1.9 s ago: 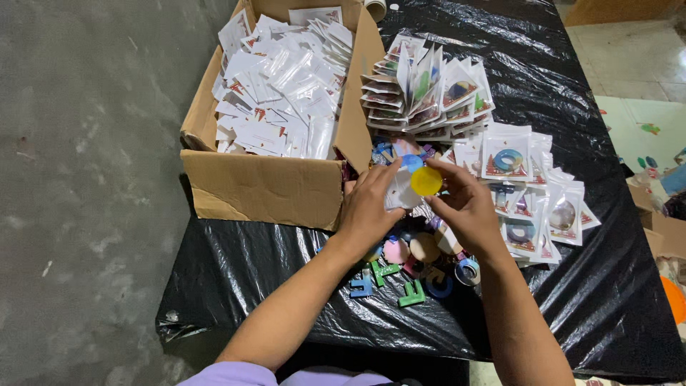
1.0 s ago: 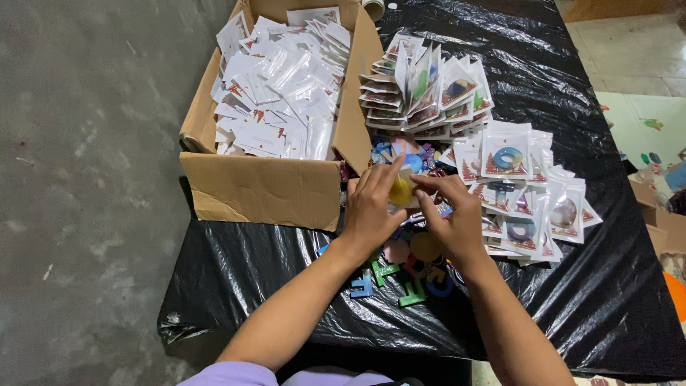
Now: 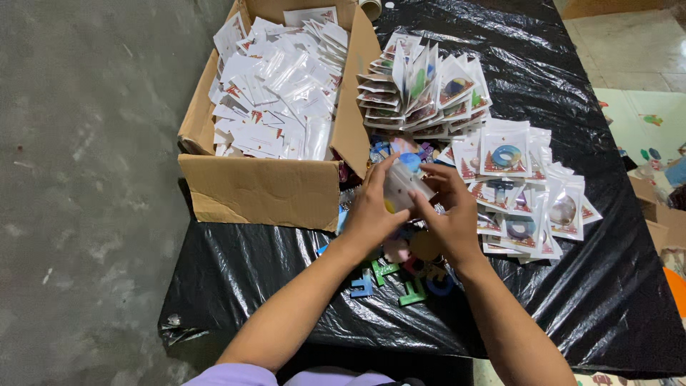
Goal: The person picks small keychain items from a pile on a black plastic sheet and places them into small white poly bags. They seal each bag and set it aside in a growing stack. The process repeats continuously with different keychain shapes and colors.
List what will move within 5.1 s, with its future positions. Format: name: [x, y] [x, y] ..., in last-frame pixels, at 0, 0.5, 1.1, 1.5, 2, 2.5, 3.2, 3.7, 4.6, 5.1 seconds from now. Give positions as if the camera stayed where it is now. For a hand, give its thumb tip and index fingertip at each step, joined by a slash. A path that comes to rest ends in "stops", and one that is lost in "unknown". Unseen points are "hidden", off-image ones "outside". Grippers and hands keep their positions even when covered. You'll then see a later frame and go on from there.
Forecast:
yellow round keychain disc: [389, 205] [404, 228] [403, 229] [397, 217] [552, 153] [526, 165] [567, 166] stops
small white poly bag: [404, 189] [405, 210] [403, 212] [391, 199] [558, 136] [527, 155] [567, 157] stops
tan disc with white strip: hidden hidden hidden hidden [439, 244] [439, 244] [439, 244] [439, 244] [439, 244] [405, 240]
left hand: [404, 211]/[397, 152] [400, 186]/[400, 183] [390, 190]/[390, 179] [373, 173]/[365, 166] [378, 183]/[387, 171] [372, 174]/[378, 168] [292, 132]/[289, 123] [291, 133]/[290, 127] stops
right hand: [412, 191]/[422, 164] [414, 183]/[414, 184] [427, 183]/[408, 192] [400, 202]/[407, 177] [574, 160]/[583, 142] [540, 168]/[543, 153] [465, 205]/[460, 195] [455, 201]/[449, 196] [473, 245]/[473, 214] [421, 248]/[443, 223]

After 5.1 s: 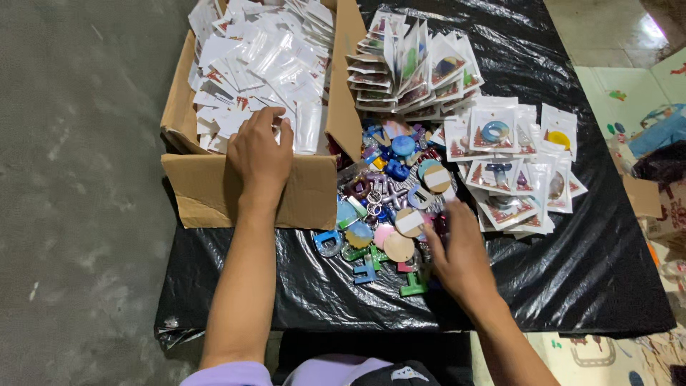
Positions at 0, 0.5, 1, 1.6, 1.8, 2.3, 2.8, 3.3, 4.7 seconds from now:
small white poly bag: hidden hidden hidden hidden hidden hidden [269, 101] [346, 144] [403, 184]
tan disc with white strip: [409, 222] [399, 201] [406, 190] [406, 190] [406, 190] [406, 190] [406, 190] [406, 190] hidden
left hand: [284, 121]/[283, 114] [285, 120]/[285, 113] [284, 121]/[285, 114] [295, 134]/[275, 107] [297, 138]/[272, 102] [257, 115]/[247, 103] [256, 91]/[249, 86] [324, 101]/[321, 101] [401, 204]/[405, 154]
right hand: [424, 230]/[444, 203] [395, 213]/[416, 173] [382, 255]/[361, 238] [424, 216]/[420, 197] [431, 202]/[421, 181] [445, 181]/[440, 163] [449, 175]/[444, 168] [455, 166]/[449, 157] [408, 185]/[418, 178]

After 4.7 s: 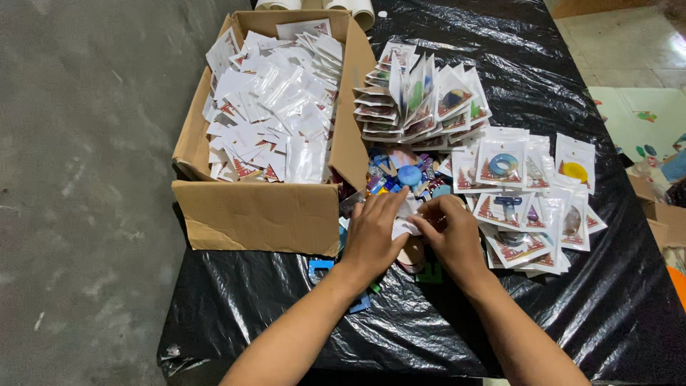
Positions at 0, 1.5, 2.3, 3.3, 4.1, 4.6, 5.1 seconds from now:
blue round keychain disc: [409, 175] [410, 174] [438, 192] [409, 209] [405, 217] [404, 229] [404, 240]
small white poly bag: [406, 218] [377, 208] [402, 210] [401, 214] [408, 217] [409, 212] [404, 227]
left hand: [403, 238]/[408, 189] [393, 215]/[368, 171] [399, 228]/[398, 178] [402, 230]/[402, 178] [405, 239]/[410, 183] [401, 235]/[403, 179] [398, 208]/[401, 201]
right hand: [412, 218]/[422, 211] [420, 201]/[409, 170] [446, 195]/[445, 167] [411, 204]/[418, 199] [419, 202]/[420, 208] [398, 221]/[401, 217] [402, 208]/[410, 194]

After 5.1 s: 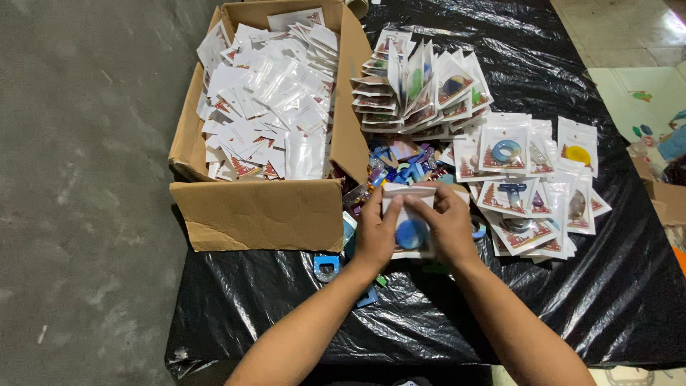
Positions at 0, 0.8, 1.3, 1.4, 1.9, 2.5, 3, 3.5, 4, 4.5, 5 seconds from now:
blue round keychain disc: [409, 233] [405, 236] [398, 227] [414, 208] [532, 177] hidden hidden [533, 177] stops
small white poly bag: [409, 220] [407, 221] [395, 214] [412, 197] [533, 166] stops
small white poly bag: hidden hidden hidden hidden hidden hidden hidden [297, 103] [251, 53] [407, 216] [414, 212]
left hand: [402, 200]/[404, 193] [389, 193]/[397, 216] [361, 188]/[377, 199] [366, 192]/[385, 190] [401, 212]/[411, 207] [297, 164]/[272, 165] [289, 122]/[261, 113] [279, 105]/[275, 111] [243, 79]/[238, 80] [393, 203]/[400, 192] [420, 238]/[414, 183]
right hand: [407, 200]/[414, 185] [432, 190]/[411, 209] [398, 231]/[402, 192] [422, 217]/[434, 176] [539, 175]/[553, 168] [493, 177]/[495, 165] [479, 183]/[473, 176] [473, 183]/[469, 177] [475, 183]/[471, 174] [436, 204]/[428, 205] [424, 201]/[424, 205]

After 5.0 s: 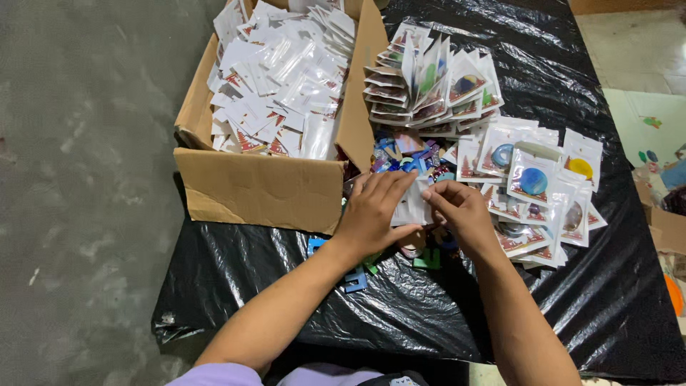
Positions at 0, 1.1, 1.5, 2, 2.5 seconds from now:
small white poly bag: [413, 203] [402, 199] [404, 199] [401, 197] [399, 194]
left hand: [415, 229]/[416, 172] [415, 220]/[405, 168] [417, 222]/[406, 170] [416, 218]/[401, 165] [416, 215]/[399, 163]
right hand: [424, 193]/[423, 197] [421, 218]/[424, 191] [476, 168]/[450, 170] [449, 183]/[444, 173] [416, 216]/[427, 209]

